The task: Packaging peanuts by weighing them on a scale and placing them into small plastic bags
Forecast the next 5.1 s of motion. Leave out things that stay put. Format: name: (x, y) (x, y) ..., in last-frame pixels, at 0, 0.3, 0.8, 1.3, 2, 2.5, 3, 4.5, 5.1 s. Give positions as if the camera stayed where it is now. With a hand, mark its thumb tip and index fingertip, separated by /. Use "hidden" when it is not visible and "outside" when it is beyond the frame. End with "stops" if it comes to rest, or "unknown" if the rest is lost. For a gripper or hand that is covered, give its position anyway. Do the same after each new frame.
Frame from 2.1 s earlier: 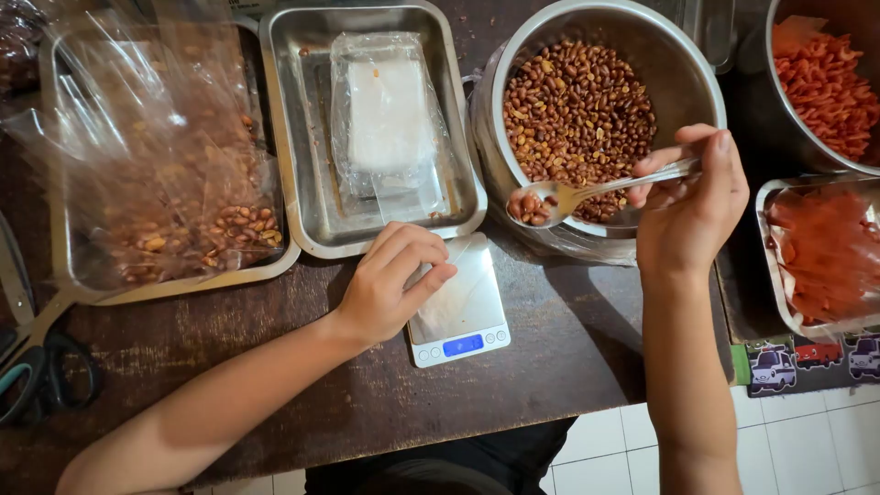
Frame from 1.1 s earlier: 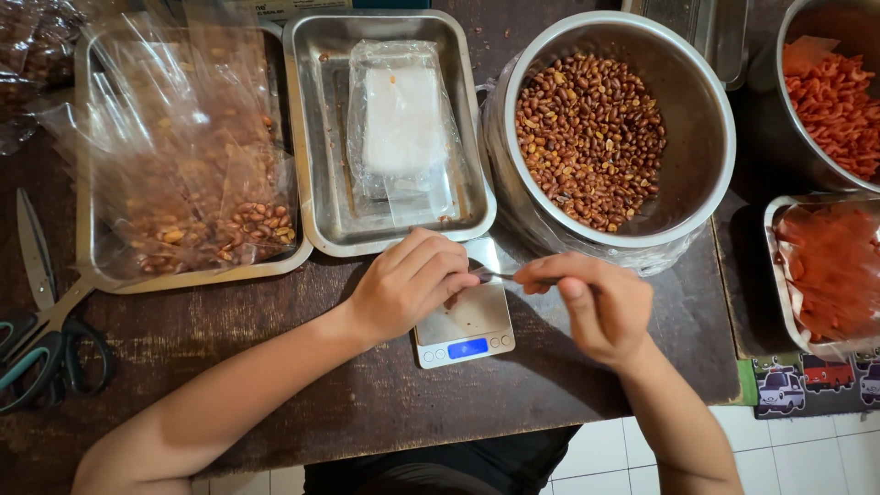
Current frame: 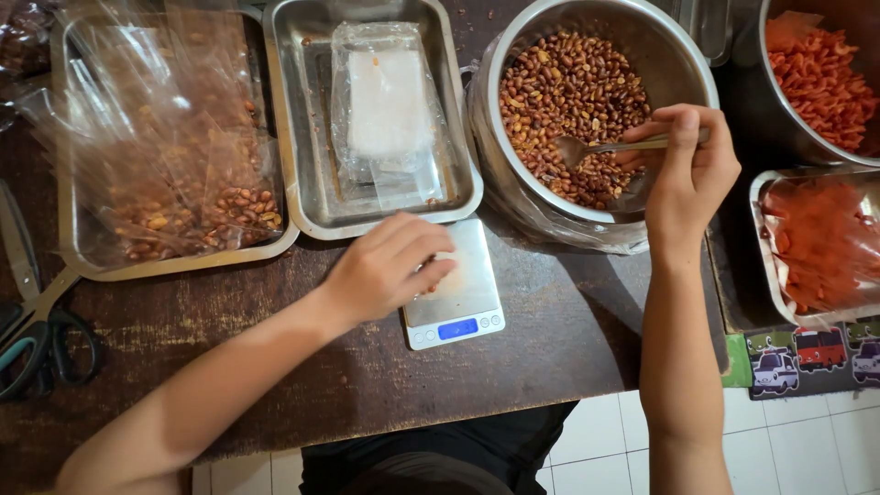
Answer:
metal spoon: (630, 146) (649, 136) (639, 150) (592, 209) (532, 234) (651, 176) (623, 156) (595, 202) (597, 215)
left hand: (453, 268)/(453, 254) (412, 271)/(412, 270) (417, 296)/(382, 300) (415, 298)/(380, 302) (409, 278)/(395, 286) (409, 279)/(386, 287) (408, 279)/(383, 287) (407, 277)/(385, 287) (404, 273)/(393, 274)
right hand: (691, 111)/(663, 116) (758, 101)/(723, 106) (754, 111)/(717, 110) (697, 145)/(659, 148) (619, 202)/(588, 193) (776, 157)/(739, 158) (709, 132)/(684, 144) (716, 164)/(685, 165) (720, 178)/(686, 181)

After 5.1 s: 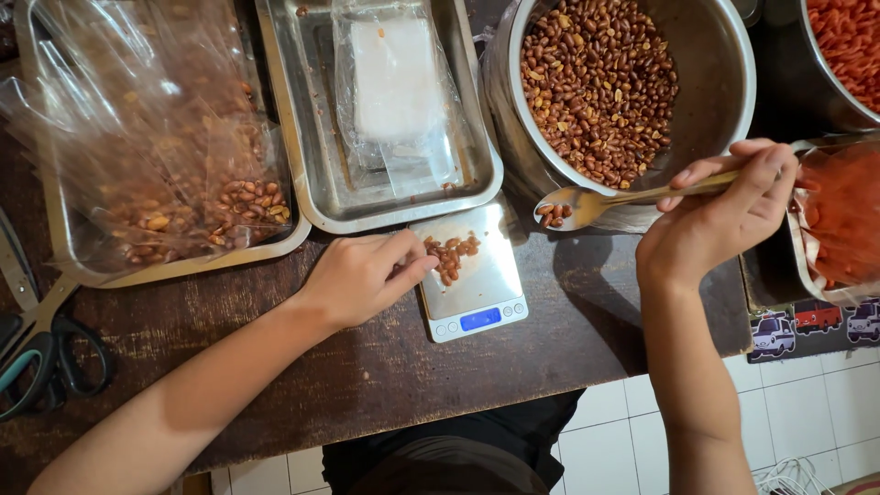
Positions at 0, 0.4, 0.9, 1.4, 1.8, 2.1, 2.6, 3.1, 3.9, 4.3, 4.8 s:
metal spoon: (635, 197) (626, 200) (634, 204) (575, 230) (639, 214) (668, 142) (646, 143) (662, 145) (638, 202) (588, 222) (600, 218)
left hand: (429, 264)/(416, 265) (434, 265)/(435, 221) (427, 259)/(438, 225) (427, 260)/(439, 227) (427, 261)/(439, 225) (424, 260)/(438, 224) (421, 259)/(435, 227) (423, 257)/(434, 228) (416, 248)/(417, 247) stops
right hand: (780, 155)/(736, 158) (761, 155)/(718, 164) (780, 166)/(734, 168) (691, 205)/(657, 205) (789, 215)/(754, 194) (785, 186)/(756, 162) (732, 139)/(706, 146) (796, 153)/(751, 153) (789, 163)/(723, 163) (698, 196)/(645, 190) (725, 192)/(670, 185)

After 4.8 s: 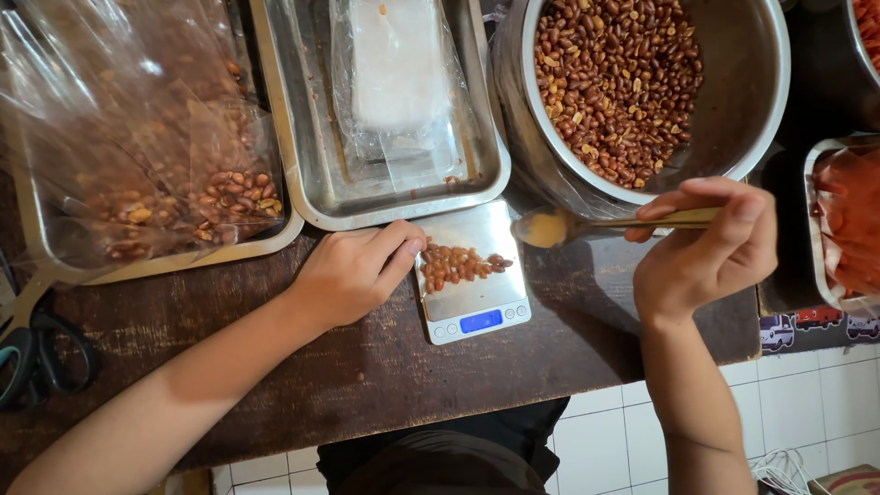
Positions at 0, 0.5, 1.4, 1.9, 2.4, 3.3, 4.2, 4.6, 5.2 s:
metal spoon: (613, 223) (647, 225) (653, 145) (678, 141) (671, 153) (592, 230) (670, 188) (661, 147) (678, 145)
right hand: (756, 203)/(692, 190) (815, 200)/(732, 181) (777, 150)/(732, 155) (839, 159)/(782, 160) (835, 165)/(775, 163) (722, 190)/(674, 190) (853, 180)/(793, 163) (790, 163)/(739, 153) (843, 159)/(779, 159)

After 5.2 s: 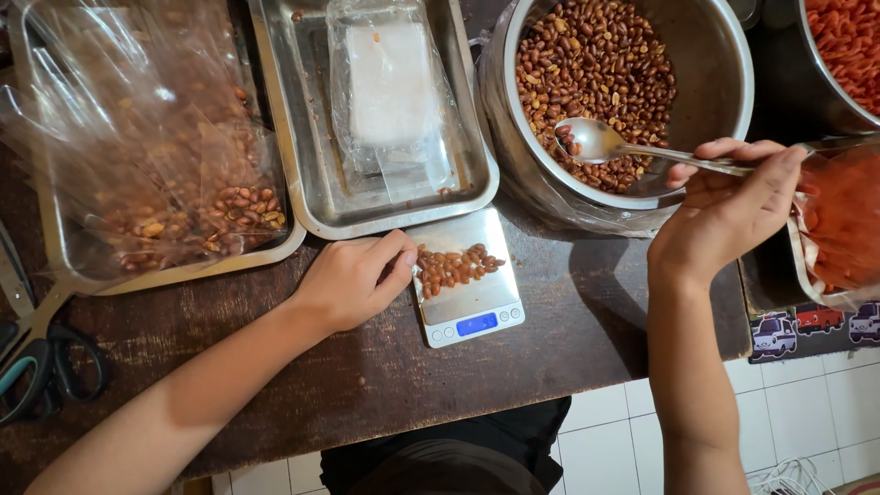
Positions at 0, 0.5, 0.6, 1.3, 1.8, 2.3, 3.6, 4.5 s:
metal spoon: (653, 151) (627, 204) (627, 208) (593, 217) (641, 193) (657, 129) (585, 163) (585, 163)
small clear plastic bag for peanuts: (457, 267) (456, 268) (457, 268) (458, 267) (457, 266) (458, 266) (457, 265) (406, 224)
left hand: (405, 256)/(402, 260) (407, 255)/(403, 262) (407, 257)/(403, 263) (407, 255)/(403, 262) (406, 255)/(405, 262) (407, 254)/(406, 261) (416, 258)/(400, 279) (421, 284)/(384, 205)
right hand: (798, 158)/(744, 160) (768, 158)/(712, 168) (764, 155)/(709, 167) (708, 165)/(658, 175) (788, 154)/(729, 164) (745, 212)/(717, 182) (492, 255)/(517, 255) (444, 234)/(438, 241)

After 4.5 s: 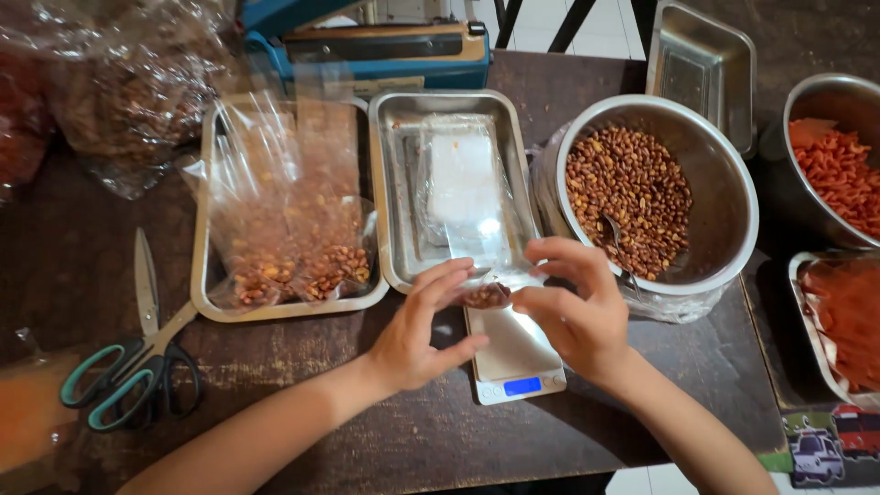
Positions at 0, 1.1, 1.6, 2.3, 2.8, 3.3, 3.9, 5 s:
small clear plastic bag for peanuts: (485, 285) (473, 287) (476, 298) (477, 302) (479, 304) (481, 301) (481, 301) (475, 304)
left hand: (488, 337)/(466, 269) (463, 305)/(475, 293) (475, 306)/(483, 304) (475, 307)/(480, 303) (475, 315)/(484, 307) (466, 305)/(485, 283) (463, 314)/(479, 284) (450, 307)/(470, 287)
right hand: (520, 294)/(514, 299) (487, 297)/(483, 293) (477, 308)/(478, 299) (481, 309)/(485, 304) (480, 317)/(484, 308) (489, 300)/(491, 301) (484, 315)/(486, 308) (493, 306)/(487, 306)

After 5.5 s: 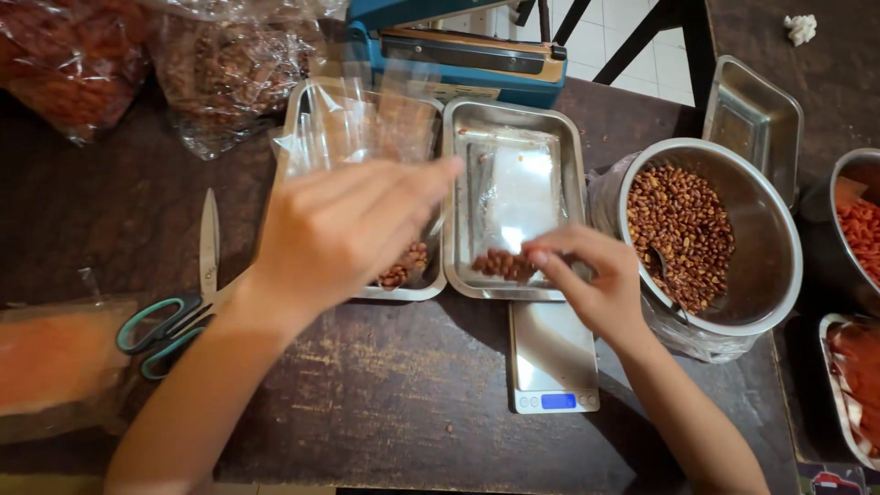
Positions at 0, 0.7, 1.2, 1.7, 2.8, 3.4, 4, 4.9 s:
small clear plastic bag for peanuts: (506, 252) (392, 113) (398, 130) (395, 166) (403, 165) stops
left hand: (432, 179)/(456, 173) (334, 202)/(334, 188) (370, 200)/(327, 207) (357, 208)/(341, 229) (372, 198)/(366, 179) (503, 263)/(511, 265) (506, 224)/(512, 235) (501, 238)/(508, 241)
right hand: (533, 259)/(525, 252) (391, 100)/(379, 97) (406, 128)/(398, 128) (357, 181)/(356, 178) (444, 183)/(432, 164) (558, 289)/(554, 266) (560, 284)/(560, 269) (565, 272)/(559, 249)

